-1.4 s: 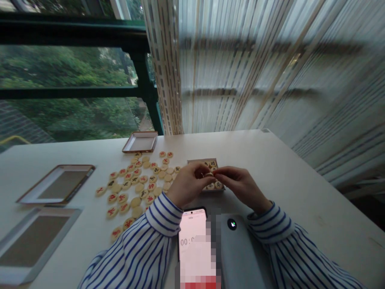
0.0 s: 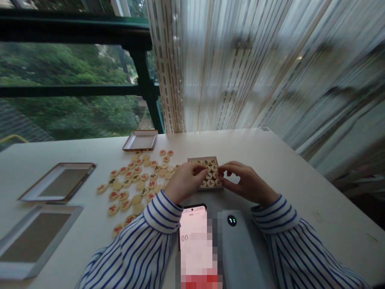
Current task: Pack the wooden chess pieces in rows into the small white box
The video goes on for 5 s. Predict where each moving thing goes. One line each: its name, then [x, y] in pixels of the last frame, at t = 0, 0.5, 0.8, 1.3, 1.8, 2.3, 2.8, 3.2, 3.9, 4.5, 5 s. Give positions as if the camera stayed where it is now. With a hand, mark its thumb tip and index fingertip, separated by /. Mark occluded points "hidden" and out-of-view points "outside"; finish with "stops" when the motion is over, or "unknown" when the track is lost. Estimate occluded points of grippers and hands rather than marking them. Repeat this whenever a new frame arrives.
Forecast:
round wooden chess piece with red character: hidden hidden hidden hidden hidden [180, 182] hidden hidden [179, 177] [186, 165] [193, 167]
left hand: [210, 171]/[212, 174] [190, 167]/[187, 169] [190, 166]/[186, 168] [191, 168]/[185, 169] [190, 167]/[184, 168] [178, 168]/[177, 169] [182, 182]/[179, 181] [181, 181]/[180, 182] [179, 177]/[179, 175] [188, 166]/[189, 163] [196, 171]/[198, 164]
right hand: [222, 181]/[216, 173] [221, 183]/[216, 178] [220, 184]/[215, 179] [220, 185]/[215, 181] [220, 185]/[215, 180] [221, 184]/[216, 178] [219, 183]/[213, 175] [217, 184]/[211, 176] [217, 184]/[211, 177] [217, 182]/[211, 176] [218, 179]/[214, 175]

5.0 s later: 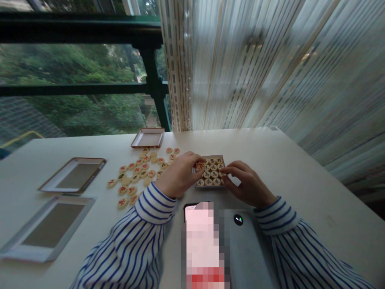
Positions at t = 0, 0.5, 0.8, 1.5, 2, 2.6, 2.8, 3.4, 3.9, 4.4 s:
round wooden chess piece with red character: [200, 165] [209, 171] [215, 171] [216, 172] [216, 174] [218, 176] [218, 177] stops
left hand: [203, 169]/[205, 163] [212, 175]/[214, 167] [217, 178]/[222, 170] [216, 174]/[219, 172] [215, 172]/[219, 172] [206, 167]/[206, 165] [205, 166]/[204, 164] [204, 167]/[202, 167] stops
right hand: [224, 178]/[220, 173] [223, 176]/[220, 172] [222, 178]/[217, 170] [222, 178]/[218, 170] [219, 181]/[216, 171] stops

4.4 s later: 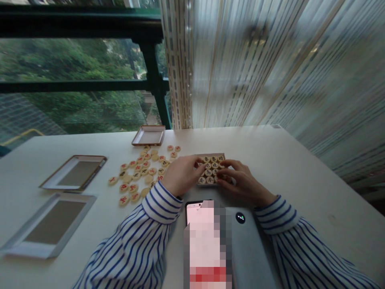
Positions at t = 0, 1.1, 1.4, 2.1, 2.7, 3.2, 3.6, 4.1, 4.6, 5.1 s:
round wooden chess piece with red character: hidden hidden hidden [138, 214] [138, 214] [140, 212] [141, 211] [139, 211] [124, 200] [155, 175]
left hand: [206, 165]/[204, 165] [202, 159]/[200, 159] [190, 147]/[189, 148] [145, 166]/[148, 164] [117, 182]/[123, 179] [138, 211]/[138, 198] [144, 214]/[143, 199] [142, 213]/[143, 198] [128, 201]/[121, 188] [160, 177]/[154, 162]
right hand: [220, 181]/[217, 175] [224, 174]/[223, 170] [227, 171]/[227, 173] [224, 174]/[223, 175] [201, 181]/[198, 179] [168, 200]/[165, 201] [162, 210]/[161, 209] [167, 208]/[164, 205] [180, 194]/[176, 191] [206, 168]/[202, 165]

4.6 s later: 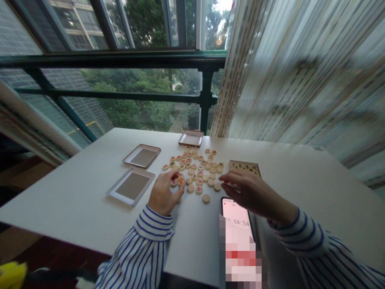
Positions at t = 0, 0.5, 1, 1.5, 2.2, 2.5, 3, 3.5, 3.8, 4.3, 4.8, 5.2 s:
round wooden chess piece with red character: [180, 181] [206, 167] [231, 160] [241, 156] [243, 161] [243, 160] [245, 158] stops
left hand: [181, 183]/[179, 172] [208, 170]/[206, 157] [233, 163]/[232, 151] [242, 159]/[243, 148] [244, 164]/[245, 154] [246, 164]/[246, 153] [244, 157]/[240, 153] [245, 158]/[243, 155] [244, 157]/[243, 155] [245, 157]/[245, 156] [249, 162]/[245, 154] [248, 162]/[247, 154]
right hand: [225, 185]/[220, 182] [250, 169]/[245, 166] [262, 156]/[258, 156] [260, 155]/[257, 158] [246, 160]/[245, 161] [246, 159]/[245, 160] [247, 157]/[246, 158] [248, 156]/[246, 156] [247, 157]/[245, 156] [246, 157]/[246, 157] [247, 155]/[247, 155] [249, 154]/[247, 154]

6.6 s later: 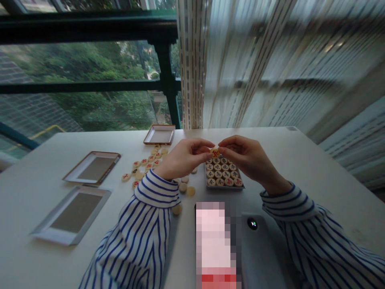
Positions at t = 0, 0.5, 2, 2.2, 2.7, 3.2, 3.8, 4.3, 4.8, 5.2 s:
round wooden chess piece with red character: [215, 151] [217, 151] [216, 161] [218, 164] [219, 176] [220, 177] [219, 179] stops
left hand: [216, 156]/[217, 149] [218, 154]/[215, 147] [214, 157]/[213, 157] [212, 156]/[209, 154] [210, 158]/[207, 158] [210, 159]/[206, 159] [211, 159]/[207, 159] [210, 158]/[206, 158] [204, 151]/[201, 151] [184, 136]/[184, 135]
right hand: [219, 150]/[219, 148] [219, 150]/[220, 147] [217, 165]/[215, 160] [218, 168]/[216, 165] [223, 179]/[223, 179] [222, 181]/[225, 183] [220, 181]/[222, 182] [221, 182]/[224, 185] [224, 163]/[224, 165] [224, 158]/[223, 159]

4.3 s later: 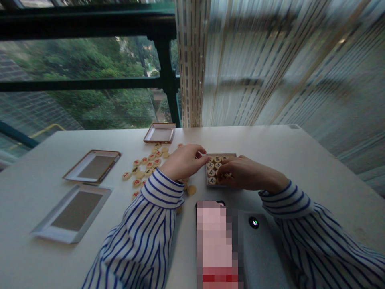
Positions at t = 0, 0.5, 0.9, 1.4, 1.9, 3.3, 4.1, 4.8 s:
round wooden chess piece with red character: hidden hidden hidden hidden hidden [145, 184] [132, 175] [118, 164]
left hand: [211, 156]/[207, 156] [205, 150]/[201, 149] [185, 134]/[185, 133] [167, 125]/[171, 124] [159, 135]/[159, 131] [141, 186]/[148, 179] [147, 183]/[152, 177] [119, 168]/[110, 157]
right hand: [222, 181]/[225, 184] [226, 162]/[226, 164] [225, 157]/[225, 158] [206, 159]/[204, 159] [209, 157]/[203, 140] [182, 183]/[175, 177] [178, 187]/[170, 183] [193, 178]/[186, 173]

